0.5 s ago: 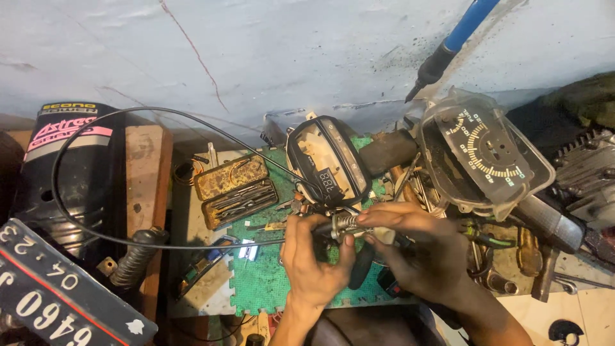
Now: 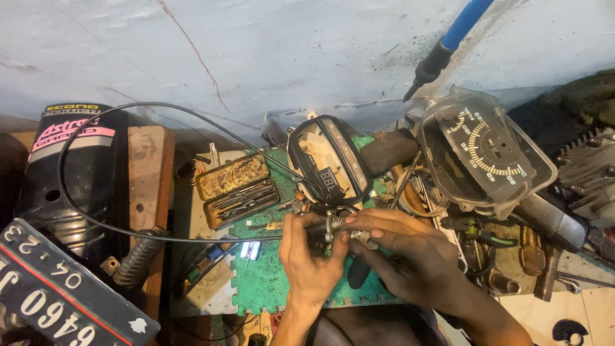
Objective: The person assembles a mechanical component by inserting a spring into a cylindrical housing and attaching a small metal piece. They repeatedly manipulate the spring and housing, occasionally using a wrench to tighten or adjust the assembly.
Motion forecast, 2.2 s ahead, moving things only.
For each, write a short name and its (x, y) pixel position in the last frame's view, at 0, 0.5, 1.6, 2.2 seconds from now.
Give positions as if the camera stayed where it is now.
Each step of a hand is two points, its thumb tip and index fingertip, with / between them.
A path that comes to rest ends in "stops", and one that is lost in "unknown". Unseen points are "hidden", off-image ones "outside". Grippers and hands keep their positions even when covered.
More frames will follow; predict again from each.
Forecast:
metal housing assembly with coil spring and white end piece: (342, 227) (360, 221) (323, 238) (341, 233)
left hand: (343, 230)/(320, 219) (344, 226)/(332, 205) (330, 240)/(320, 226) (324, 238)/(309, 219)
right hand: (356, 250)/(372, 227) (384, 237)/(407, 216) (331, 260)/(346, 245) (370, 241)/(385, 218)

